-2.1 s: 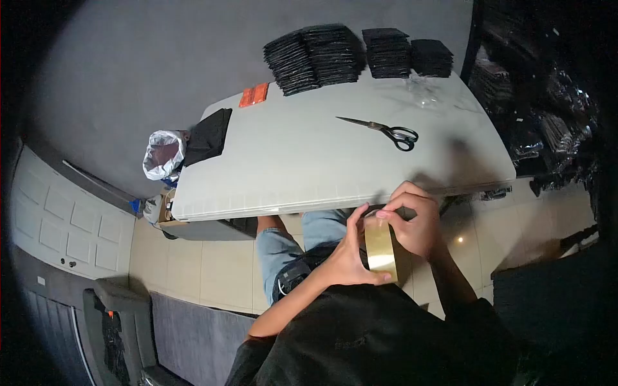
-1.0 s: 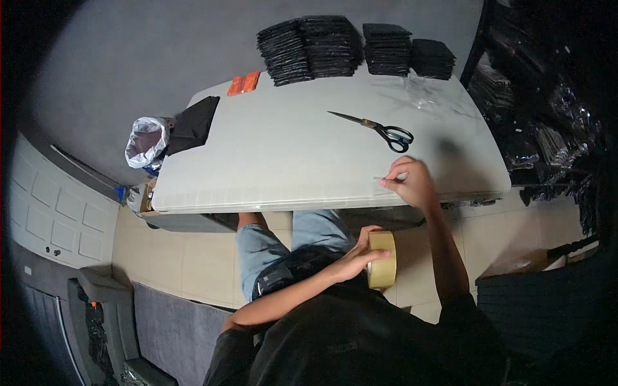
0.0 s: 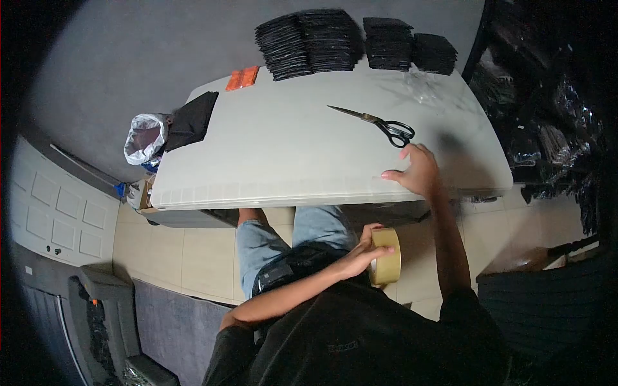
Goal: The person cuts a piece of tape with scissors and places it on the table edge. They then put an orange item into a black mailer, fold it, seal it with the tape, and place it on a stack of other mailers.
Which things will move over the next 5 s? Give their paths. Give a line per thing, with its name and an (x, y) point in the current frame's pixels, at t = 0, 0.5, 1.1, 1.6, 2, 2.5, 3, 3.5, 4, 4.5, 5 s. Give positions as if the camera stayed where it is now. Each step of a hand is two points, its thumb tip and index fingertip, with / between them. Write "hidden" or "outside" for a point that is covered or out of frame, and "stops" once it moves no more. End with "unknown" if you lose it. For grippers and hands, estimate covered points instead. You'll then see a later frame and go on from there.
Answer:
roll of clear packing tape: (384, 257) (385, 255) (385, 252) (384, 251) (384, 250) (385, 251) (382, 253) (380, 262) (386, 257) (409, 250) (407, 247)
black-handled scissors: (379, 122) (379, 122) (376, 121) (422, 161) (453, 217) (433, 202) (431, 201) (405, 133) (399, 122) stops
left hand: (390, 249)/(382, 227) (392, 250)/(384, 221) (394, 251)/(385, 208) (393, 252)/(385, 203) (390, 252)/(377, 202) (392, 252)/(384, 208) (389, 255)/(385, 212) (385, 276)/(385, 220) (391, 268)/(388, 216) (413, 236)/(410, 224) (413, 237)/(406, 220)
right hand: (389, 171)/(406, 156) (373, 176)/(384, 171) (394, 137)/(394, 128) (457, 190)/(429, 192) (473, 222)/(475, 234) (460, 219)/(462, 212) (460, 220)/(459, 209) (422, 157)/(421, 140) (399, 228)/(399, 222) (426, 216)/(434, 215) (411, 184)/(417, 185)

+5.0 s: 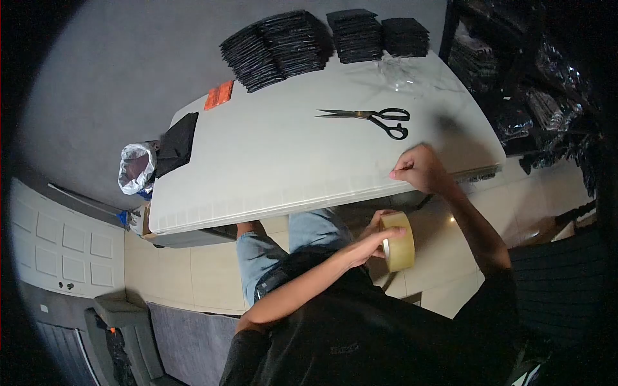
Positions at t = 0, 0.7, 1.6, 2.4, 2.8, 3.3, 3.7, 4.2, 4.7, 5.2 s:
roll of clear packing tape: (398, 241) (396, 240) (397, 238) (402, 239) (402, 238) (401, 239) (401, 239) (395, 251) (383, 256) (380, 249)
black-handled scissors: (371, 116) (371, 116) (372, 116) (397, 111) (465, 186) (438, 189) (432, 189) (436, 171) (353, 114) (351, 113)
left hand: (402, 231)/(395, 214) (400, 225)/(391, 217) (402, 226)/(393, 214) (406, 233)/(399, 207) (407, 230)/(398, 201) (406, 229)/(400, 206) (405, 229)/(400, 204) (401, 245)/(399, 218) (390, 257)/(388, 225) (384, 261)/(384, 223)
right hand: (393, 177)/(400, 177) (391, 176)/(403, 174) (396, 134)/(397, 129) (413, 140)/(404, 141) (482, 182)/(479, 195) (469, 206)/(459, 199) (467, 205)/(457, 196) (457, 180)/(454, 172) (379, 112)/(371, 104) (382, 186)/(384, 182)

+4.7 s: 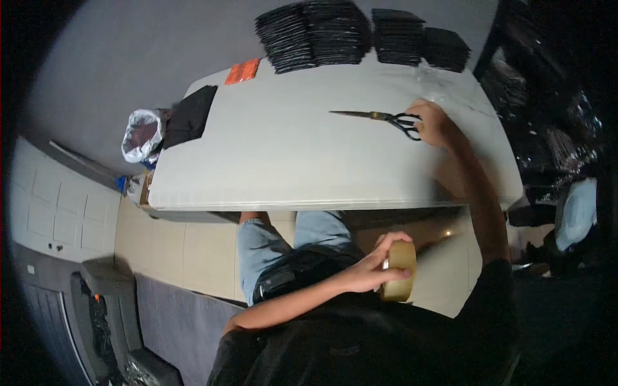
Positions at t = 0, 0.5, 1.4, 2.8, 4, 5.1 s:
roll of clear packing tape: (399, 271) (396, 263) (386, 235) (393, 262) (403, 265) (436, 257)
left hand: (406, 274)/(408, 240) (398, 276)/(404, 237) (393, 252)/(395, 218) (396, 261)/(393, 236) (407, 280)/(410, 241) (443, 249)/(432, 229)
right hand: (415, 121)/(409, 112) (409, 200)/(411, 196) (408, 155)/(403, 160) (393, 189)/(403, 201) (416, 228)/(420, 226) (442, 189)/(446, 186)

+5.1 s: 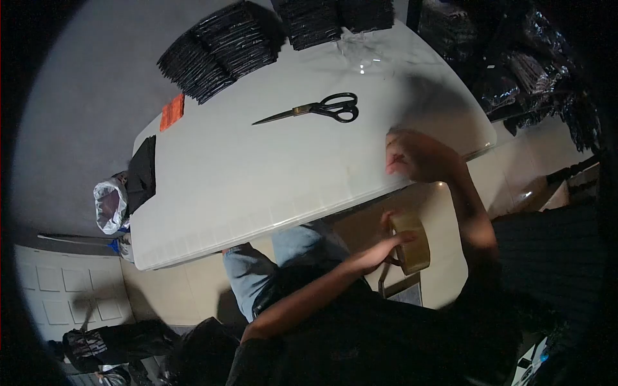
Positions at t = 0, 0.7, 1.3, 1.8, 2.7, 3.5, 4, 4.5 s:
roll of clear packing tape: (410, 242) (407, 243) (405, 240) (407, 249) (409, 245) (410, 245) (391, 279) (335, 279)
black-handled scissors: (314, 108) (314, 108) (312, 109) (312, 108) (468, 186) (445, 184) (439, 152) (366, 94)
left hand: (413, 235)/(400, 211) (408, 236)/(399, 221) (408, 231)/(402, 223) (403, 234)/(408, 231) (413, 242)/(403, 202) (414, 241)/(405, 204) (394, 285)/(397, 243) (347, 285)/(329, 242)
right hand: (394, 171)/(396, 167) (390, 170)/(400, 152) (359, 121)/(351, 109) (342, 112)/(332, 99) (506, 203)/(490, 194) (480, 190)/(468, 190) (479, 172)/(466, 167) (359, 136)/(350, 119)

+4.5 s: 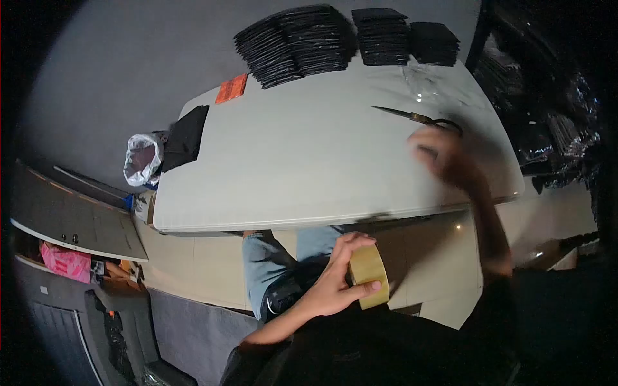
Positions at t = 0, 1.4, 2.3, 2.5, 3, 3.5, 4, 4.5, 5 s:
roll of clear packing tape: (368, 277) (293, 187) (291, 154) (292, 154) (291, 153) (293, 154) (292, 156) (294, 155) (305, 133)
left hand: (377, 286)/(371, 242) (284, 212)/(267, 164) (237, 127)/(245, 133) (251, 133)/(251, 137) (252, 130)/(253, 133) (255, 134)/(254, 138) (251, 131)/(257, 134) (255, 131)/(255, 139) (194, 121)/(194, 137)
right hand: (415, 156)/(412, 139) (263, 162)/(262, 146) (267, 123)/(268, 116) (266, 124)/(267, 117) (266, 122)/(265, 112) (266, 118)/(265, 109) (269, 134)/(269, 125) (266, 155)/(273, 135) (286, 155)/(283, 108)

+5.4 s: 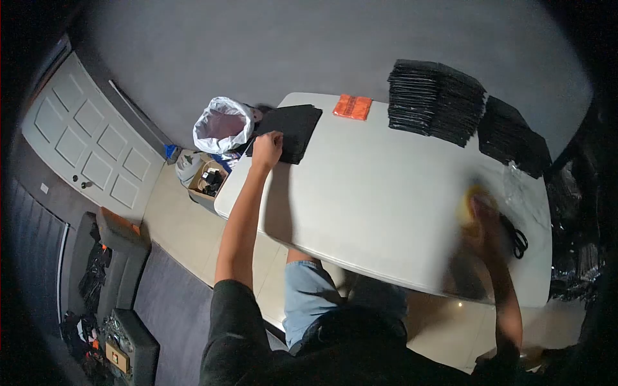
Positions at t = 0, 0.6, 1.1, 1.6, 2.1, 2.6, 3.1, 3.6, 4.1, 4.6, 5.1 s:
roll of clear packing tape: (475, 212) (494, 194) stops
black plastic mailer: (290, 131) (290, 132) (356, 142) (376, 151) (377, 150) (360, 150) (325, 170) (321, 154) (365, 177) (376, 215) (384, 215)
orange item in plastic wrap: (352, 107) (352, 107) (352, 107) (352, 107) (352, 107) (352, 107) (352, 105) (363, 124) (411, 147) (422, 172) (420, 171)
left hand: (281, 139)/(282, 136) (287, 124)/(285, 121) (365, 169)/(360, 162) (337, 164)/(325, 161) (345, 146)/(336, 143) (326, 142)/(322, 143) (292, 153)/(300, 152) (308, 138)/(310, 131) (364, 149)/(370, 142) (382, 187)/(393, 175) (380, 185)/(382, 178)
right hand: (466, 231)/(471, 201) (455, 188)/(458, 160) (378, 133)/(372, 135) (395, 142)/(395, 145) (403, 137)/(398, 144) (394, 143)/(398, 152) (341, 114)/(346, 114) (350, 137)/(350, 114) (414, 159)/(412, 152) (445, 146)/(435, 146) (434, 160)/(439, 143)

